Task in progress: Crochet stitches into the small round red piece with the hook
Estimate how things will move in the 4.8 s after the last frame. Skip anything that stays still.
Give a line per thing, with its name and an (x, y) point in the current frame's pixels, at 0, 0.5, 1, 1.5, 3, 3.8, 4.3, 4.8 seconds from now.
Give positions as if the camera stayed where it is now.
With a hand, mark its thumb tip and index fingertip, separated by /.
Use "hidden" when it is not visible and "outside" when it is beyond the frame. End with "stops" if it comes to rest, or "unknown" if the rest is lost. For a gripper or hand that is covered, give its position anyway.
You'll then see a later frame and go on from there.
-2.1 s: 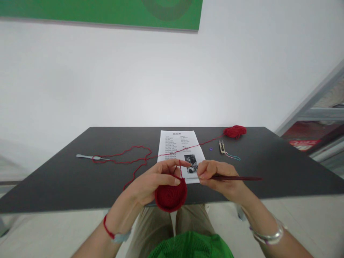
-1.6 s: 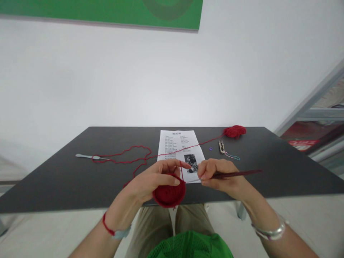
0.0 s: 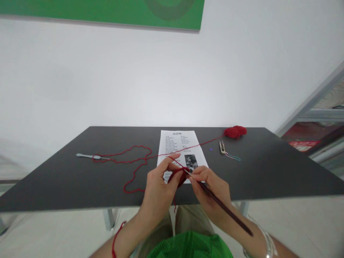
small round red crochet piece: (178, 177) (180, 180) (178, 176) (182, 183) (180, 182) (178, 186) (181, 183) (180, 177)
crochet hook with dark wooden handle: (216, 200) (199, 203) (222, 187) (202, 203) (212, 170) (222, 174) (217, 208) (213, 199)
left hand: (181, 171)/(184, 160) (186, 171)/(183, 153) (178, 172)/(187, 161) (193, 176)/(188, 155) (186, 175)/(185, 156) (186, 176)/(182, 157) (185, 172)/(181, 158) (183, 172)/(183, 159)
right hand: (192, 179)/(192, 185) (189, 181)/(184, 189) (196, 178)/(199, 185) (188, 182)/(190, 184) (197, 167)/(200, 170) (197, 174)/(203, 176) (193, 184)/(193, 192) (190, 181)/(189, 187)

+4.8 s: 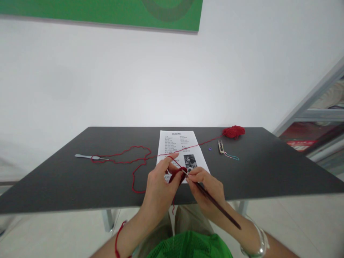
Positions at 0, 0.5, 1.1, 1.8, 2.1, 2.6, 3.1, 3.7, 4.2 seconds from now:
small round red crochet piece: (179, 176) (180, 186) (174, 177) (174, 187) (171, 190) (180, 183) (180, 186) (180, 181) (178, 178)
crochet hook with dark wooden handle: (211, 198) (203, 204) (221, 186) (215, 182) (220, 179) (210, 170) (220, 176) (218, 197) (213, 196)
left hand: (182, 171)/(182, 159) (187, 175)/(183, 157) (176, 173)/(182, 159) (182, 175)/(179, 152) (181, 182)/(184, 157) (186, 175)/(183, 154) (186, 176)/(182, 156) (183, 172)/(180, 156) (181, 171)/(181, 158)
right hand: (189, 180)/(188, 186) (188, 183)/(183, 193) (194, 178)/(200, 183) (192, 176)/(194, 181) (196, 180)/(202, 182) (196, 171)/(200, 171) (199, 175)/(203, 177) (194, 181)/(195, 188) (191, 180)/(191, 186)

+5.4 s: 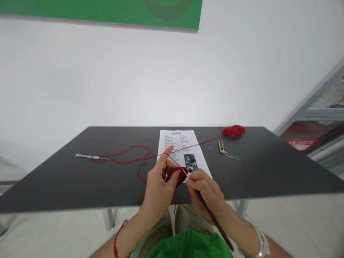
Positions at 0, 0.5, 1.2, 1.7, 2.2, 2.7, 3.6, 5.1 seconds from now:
small round red crochet piece: (178, 176) (177, 176) (179, 177) (178, 181) (181, 183) (179, 182) (176, 174) (181, 188)
crochet hook with dark wooden handle: (207, 210) (219, 194) (223, 184) (223, 191) (206, 206) (206, 201) (213, 200) (205, 156)
left hand: (180, 170)/(175, 148) (175, 171)/(182, 169) (176, 172)/(184, 165) (177, 172)/(180, 150) (184, 172)/(177, 149) (187, 172)/(175, 148) (180, 169)/(165, 145) (183, 175)/(182, 156)
right hand: (190, 184)/(187, 195) (193, 179)/(195, 188) (197, 175)/(201, 181) (196, 177)/(198, 186) (191, 184)/(187, 189) (191, 183)/(191, 185) (193, 179)/(194, 188) (193, 150)/(200, 161)

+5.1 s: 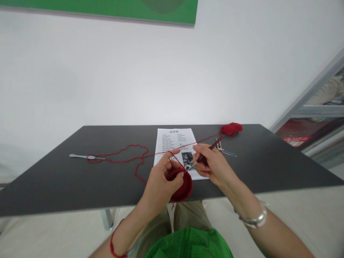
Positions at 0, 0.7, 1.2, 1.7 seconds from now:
crochet hook with dark wooden handle: (205, 153) (205, 154) (212, 153) (205, 159)

